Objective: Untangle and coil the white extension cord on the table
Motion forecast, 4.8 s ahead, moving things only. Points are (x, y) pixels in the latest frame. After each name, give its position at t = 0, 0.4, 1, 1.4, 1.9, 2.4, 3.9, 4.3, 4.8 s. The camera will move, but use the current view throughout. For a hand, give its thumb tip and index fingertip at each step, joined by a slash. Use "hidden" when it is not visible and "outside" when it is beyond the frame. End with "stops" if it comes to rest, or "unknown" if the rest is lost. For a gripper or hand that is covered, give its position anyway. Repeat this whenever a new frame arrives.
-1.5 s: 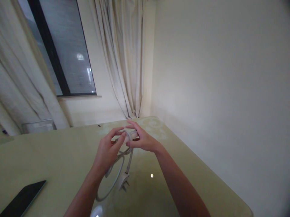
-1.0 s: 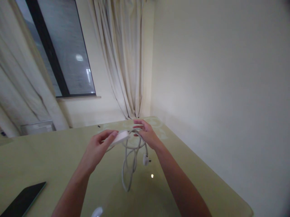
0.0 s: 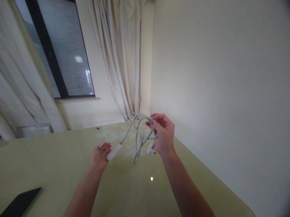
white extension cord with power strip: (140, 137) (138, 144) (131, 150) (130, 151) (129, 163) (135, 162) (143, 154) (136, 141) (129, 140)
left hand: (102, 146)/(105, 143) (130, 136)/(130, 131) (122, 140)/(126, 132) (120, 142)/(124, 134) (123, 142)/(126, 143) (123, 146)/(125, 148) (140, 157)/(137, 160) (131, 142)/(131, 149) (124, 137)/(125, 141)
right hand: (150, 124)/(153, 120) (147, 130)/(150, 125) (135, 135)/(130, 125) (136, 131)/(133, 132) (132, 143)/(140, 145) (145, 123)/(145, 124) (174, 114)/(174, 117) (169, 112)/(169, 117) (155, 116)/(153, 114)

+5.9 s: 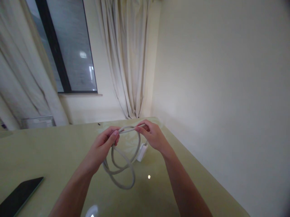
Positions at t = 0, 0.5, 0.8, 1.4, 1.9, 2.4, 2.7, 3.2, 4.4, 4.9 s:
white extension cord with power strip: (126, 158) (124, 167) (119, 162) (117, 160) (121, 160) (119, 154) (120, 160) (130, 161) (143, 158) (142, 151)
left hand: (120, 131)/(123, 135) (114, 128)/(116, 129) (109, 127)/(112, 128) (108, 128)/(110, 129) (119, 132)/(121, 131) (97, 125)/(100, 125) (107, 127)/(110, 126) (122, 134)/(123, 127) (117, 147)/(116, 149) (134, 151)/(132, 155)
right hand: (135, 128)/(136, 128) (139, 129)/(141, 130) (140, 126)/(138, 126) (135, 134)/(133, 130) (130, 140)/(131, 143) (123, 149)/(126, 138) (122, 149)/(126, 146) (123, 136)/(125, 123) (146, 118)/(141, 117) (157, 114)/(155, 113)

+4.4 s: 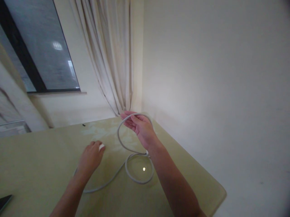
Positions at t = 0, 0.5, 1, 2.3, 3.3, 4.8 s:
white extension cord with power strip: (131, 154) (130, 148) (123, 142) (127, 161) (118, 167) (122, 169)
left hand: (105, 147)/(104, 149) (122, 149)/(121, 153) (105, 129)/(102, 132) (105, 133)/(105, 138) (97, 141)/(98, 138) outside
right hand: (130, 114)/(126, 114) (143, 109)/(141, 108) (122, 126)/(121, 128) (142, 114)/(140, 117) (160, 105)/(162, 110) (143, 141)/(141, 144)

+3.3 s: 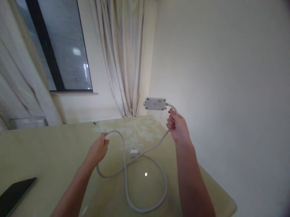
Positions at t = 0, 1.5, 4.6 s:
white extension cord with power strip: (126, 165) (129, 168) (132, 170)
left hand: (107, 139)/(108, 136) (79, 206)/(88, 210) unknown
right hand: (169, 109)/(170, 114) (150, 143)/(148, 146) (174, 109)/(175, 112)

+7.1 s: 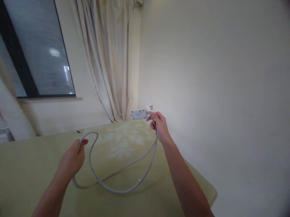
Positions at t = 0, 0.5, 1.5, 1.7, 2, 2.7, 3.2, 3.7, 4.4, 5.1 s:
white extension cord with power strip: (113, 175) (115, 171) (103, 181) (102, 186) (102, 191) (118, 199) (138, 147) (143, 147) (134, 142) (126, 147)
left hand: (85, 146)/(86, 142) (88, 158)/(81, 156) (109, 146)/(97, 127) (118, 147)/(109, 132) (112, 138)/(104, 132) (76, 208)/(81, 209) (82, 168)/(80, 168) (123, 175)/(115, 158) (110, 152)/(108, 159) (111, 135)/(110, 135)
right hand: (152, 112)/(152, 118) (145, 115)/(145, 120) (140, 122)/(144, 123) (135, 127)/(138, 125) (125, 140)/(122, 133) (180, 109)/(175, 112) (204, 112)/(201, 111) (165, 115)/(162, 112) (161, 113)/(162, 117) (144, 122)/(150, 131)

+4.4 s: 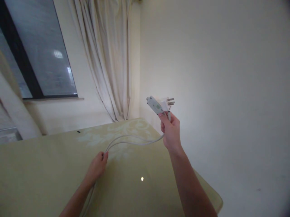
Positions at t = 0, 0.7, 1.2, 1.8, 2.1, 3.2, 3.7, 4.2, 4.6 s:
white extension cord with power strip: (131, 143) (117, 148) (127, 157) (114, 146) (105, 144) (132, 148) (149, 145) stops
left hand: (108, 152)/(106, 159) (106, 136)/(107, 136) (131, 148)/(136, 153) (110, 137)/(111, 145) (109, 148)/(106, 155) (126, 141)/(128, 139) (143, 139)/(140, 137) (136, 138)/(134, 137) (127, 160)/(126, 154)
right hand: (159, 112)/(161, 117) (141, 122)/(148, 131) (143, 126)/(147, 134) (135, 123)/(131, 130) (120, 146)/(123, 124) (139, 123)/(137, 129) (149, 133)/(150, 132) unknown

